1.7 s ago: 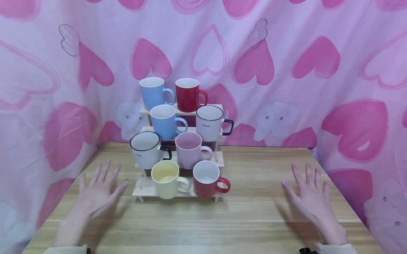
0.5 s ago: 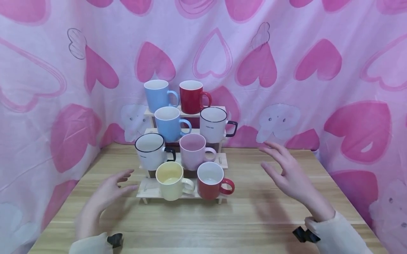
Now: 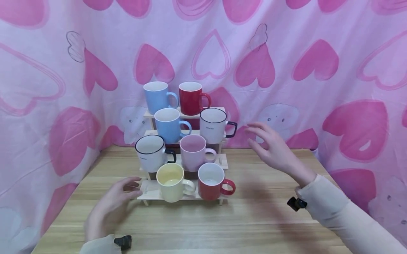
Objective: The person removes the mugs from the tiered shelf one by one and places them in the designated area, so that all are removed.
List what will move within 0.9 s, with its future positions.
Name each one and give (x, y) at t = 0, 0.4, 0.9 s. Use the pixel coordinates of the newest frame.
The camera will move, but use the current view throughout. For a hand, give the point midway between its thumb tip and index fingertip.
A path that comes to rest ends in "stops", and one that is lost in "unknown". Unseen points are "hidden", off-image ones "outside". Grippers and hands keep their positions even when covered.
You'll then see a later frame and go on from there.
right hand: (247, 137) (234, 113) (218, 84)

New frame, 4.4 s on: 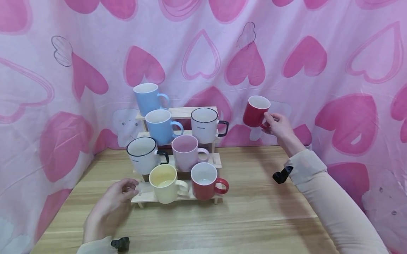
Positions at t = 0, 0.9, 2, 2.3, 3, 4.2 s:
red mug: (256, 112) (293, 132) (298, 146) stops
right hand: (266, 116) (303, 138) (307, 152) (307, 151) (312, 144) (251, 108)

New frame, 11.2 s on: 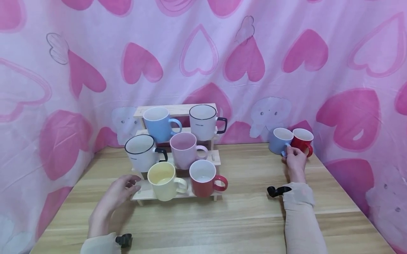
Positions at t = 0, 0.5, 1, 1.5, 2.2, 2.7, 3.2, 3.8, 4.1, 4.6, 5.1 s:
white mug with black rim and handle: (203, 122) (203, 122) (203, 122) (203, 122) (203, 122) (203, 122) (203, 122) (205, 122) (212, 122) (234, 115) (255, 123)
right hand: (291, 148) (292, 146) (290, 137) (261, 130) (225, 123) (217, 122) (217, 122) (219, 123) (226, 125) (248, 120) (265, 129)

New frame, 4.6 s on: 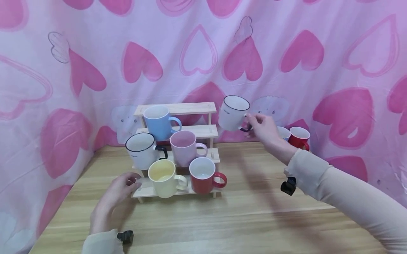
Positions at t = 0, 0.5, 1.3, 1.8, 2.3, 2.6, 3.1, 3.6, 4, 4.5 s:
white mug with black rim and handle: (233, 114) (254, 121) (259, 137) (261, 139) stops
right hand: (246, 118) (263, 127) (265, 144) (266, 145) (266, 146) (266, 147) (267, 147) (260, 126) (241, 108) (207, 101)

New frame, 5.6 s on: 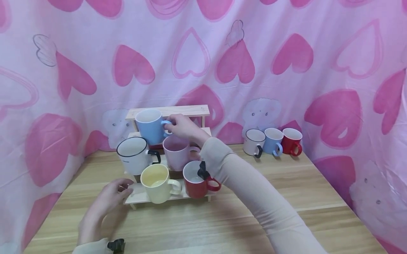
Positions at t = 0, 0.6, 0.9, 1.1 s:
light blue mug: (150, 127) (150, 126) (150, 120) (152, 114)
right hand: (163, 127) (163, 124) (164, 118) (165, 113)

